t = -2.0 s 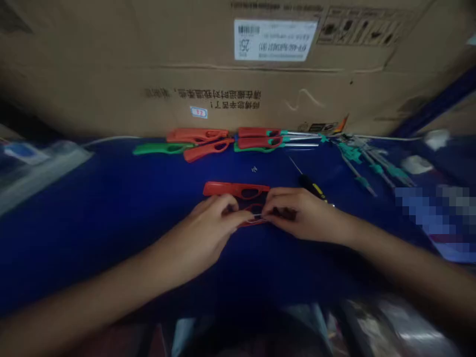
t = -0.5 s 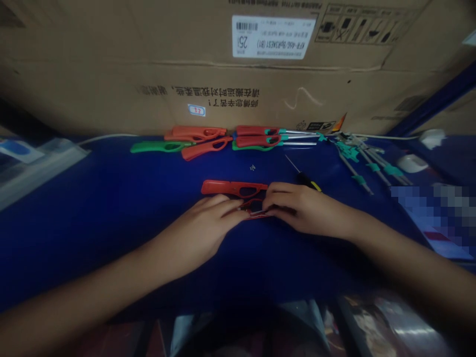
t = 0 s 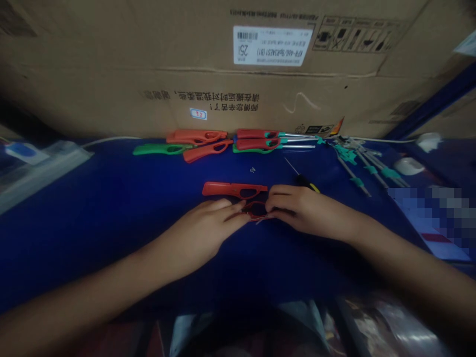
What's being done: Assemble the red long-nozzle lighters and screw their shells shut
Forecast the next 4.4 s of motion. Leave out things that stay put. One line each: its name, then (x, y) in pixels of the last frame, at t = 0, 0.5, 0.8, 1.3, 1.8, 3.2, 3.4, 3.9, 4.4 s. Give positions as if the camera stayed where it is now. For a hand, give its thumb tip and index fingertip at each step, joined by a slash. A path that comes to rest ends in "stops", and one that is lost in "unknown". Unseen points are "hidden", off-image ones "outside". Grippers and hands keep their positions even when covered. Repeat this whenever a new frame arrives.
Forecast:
open red lighter shell with metal nozzle: (257, 214) (257, 213) (262, 213) (264, 216) (264, 216) (253, 220) (253, 222) stops
left hand: (223, 225)/(254, 217) (224, 225)/(251, 216) (227, 224)/(252, 217) (227, 225)/(250, 220) (229, 224)/(249, 219) (242, 223)/(250, 217) (241, 225)/(249, 217) (239, 226)/(245, 213) (241, 227)/(248, 212)
right hand: (271, 214)/(269, 219) (275, 228)/(265, 227) (297, 169)/(290, 167) (351, 163)/(353, 154) unknown

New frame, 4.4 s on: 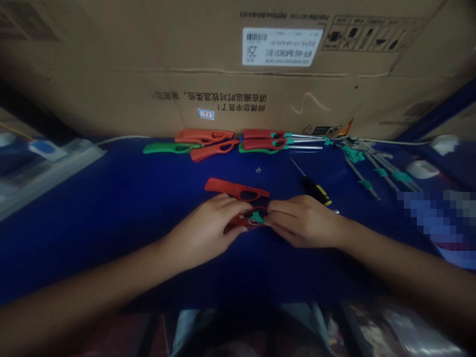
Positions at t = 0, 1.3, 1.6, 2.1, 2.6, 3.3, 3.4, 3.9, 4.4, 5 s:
left hand: (246, 226)/(253, 212) (246, 224)/(261, 209) (248, 224)/(262, 210) (249, 225)/(258, 216) (248, 225)/(256, 220) (250, 226)/(257, 223) (249, 226)/(255, 219) (249, 228)/(253, 221) (252, 227)/(259, 226) (249, 225)/(263, 222)
right hand: (269, 223)/(270, 225) (266, 227)/(271, 217) (265, 224)/(269, 218) (266, 229)/(259, 221) (274, 215)/(270, 216) (269, 221)/(263, 221) (267, 224)/(260, 221) (264, 229)/(258, 224) (264, 224)/(261, 224) (280, 216)/(270, 210)

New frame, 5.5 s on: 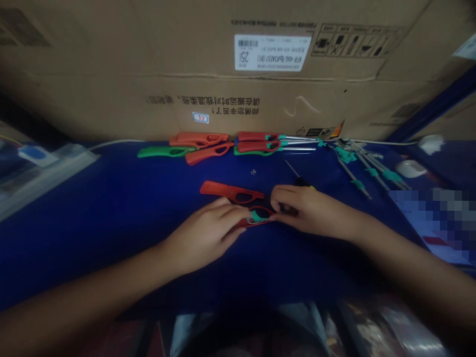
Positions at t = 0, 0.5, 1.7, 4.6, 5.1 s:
open red lighter shell with metal nozzle: (259, 220) (264, 218) (272, 219) (272, 223) (267, 223)
clear lighter fuel tank: hidden hidden hidden (334, 146) (246, 206)
left hand: (245, 227)/(254, 220) (242, 228)/(257, 219) (244, 241)/(265, 221) (243, 230)/(262, 215) (254, 221)/(263, 204)
right hand: (273, 216)/(278, 215) (297, 171)/(292, 169) (332, 154)/(338, 148) (330, 148)/(329, 149) (253, 212)/(253, 205)

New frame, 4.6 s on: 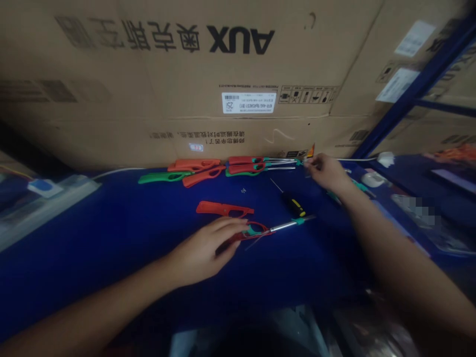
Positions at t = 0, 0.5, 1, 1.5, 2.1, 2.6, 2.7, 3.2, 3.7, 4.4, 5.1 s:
open red lighter shell with metal nozzle: (259, 232) (254, 232) (248, 231) (248, 231) (248, 231) (243, 237) (243, 236) (247, 233) stops
clear lighter fuel tank: (308, 165) (237, 219) (240, 231) (236, 229) (237, 226) (231, 219) (232, 220) (235, 222) (236, 225) stops
left hand: (236, 243)/(252, 227) (244, 232)/(251, 217) (242, 237)/(248, 232) (236, 236)/(246, 227) (238, 233)/(246, 226) (234, 218)/(235, 227) (234, 218)/(235, 229) (236, 224)/(235, 230) (238, 227)/(238, 232) stops
right hand: (305, 167)/(305, 168) (242, 223)/(242, 218) (252, 226)/(248, 225) (256, 230)/(249, 224) (255, 218)/(251, 222) (256, 242)/(250, 245) (255, 236)/(250, 240) (248, 218)/(251, 223) (247, 221)/(252, 228) (249, 221)/(247, 226) (247, 224)/(252, 232)

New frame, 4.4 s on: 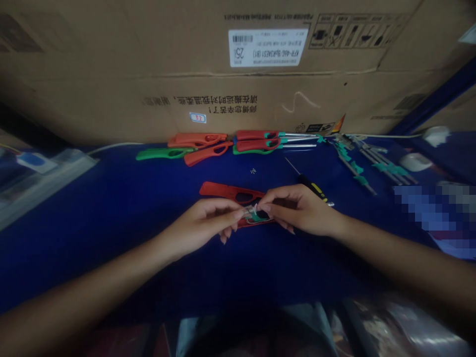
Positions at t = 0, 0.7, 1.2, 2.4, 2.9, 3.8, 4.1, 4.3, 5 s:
right hand: (260, 209)/(257, 213) (258, 212)/(263, 220) (256, 214)/(265, 223) (254, 213)/(264, 214) (253, 210)/(262, 213) (256, 206)/(259, 212) (254, 210)/(259, 213) (257, 207)/(260, 213) (258, 204)/(258, 206)

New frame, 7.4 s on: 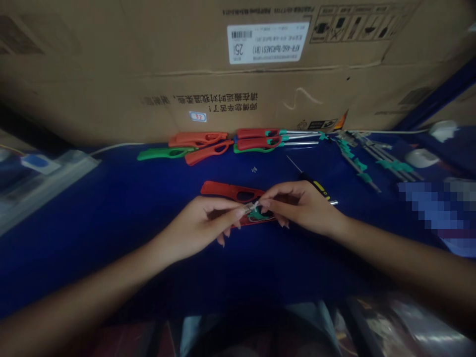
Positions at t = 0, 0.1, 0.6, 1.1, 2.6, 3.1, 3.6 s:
open red lighter shell with metal nozzle: (259, 220) (259, 220) (259, 220) (254, 223) (247, 224) (245, 223) (250, 223)
clear lighter fuel tank: (247, 209) (242, 213) (235, 218) stops
left hand: (246, 214)/(250, 213) (244, 217)/(246, 212) (234, 223)/(234, 222) (236, 224)/(240, 225) stops
right hand: (260, 204)/(259, 206) (262, 200)/(258, 202) (264, 196)/(261, 199) (262, 227)/(246, 218) (256, 241)/(245, 222) (258, 239)/(243, 217) (261, 231)/(243, 215)

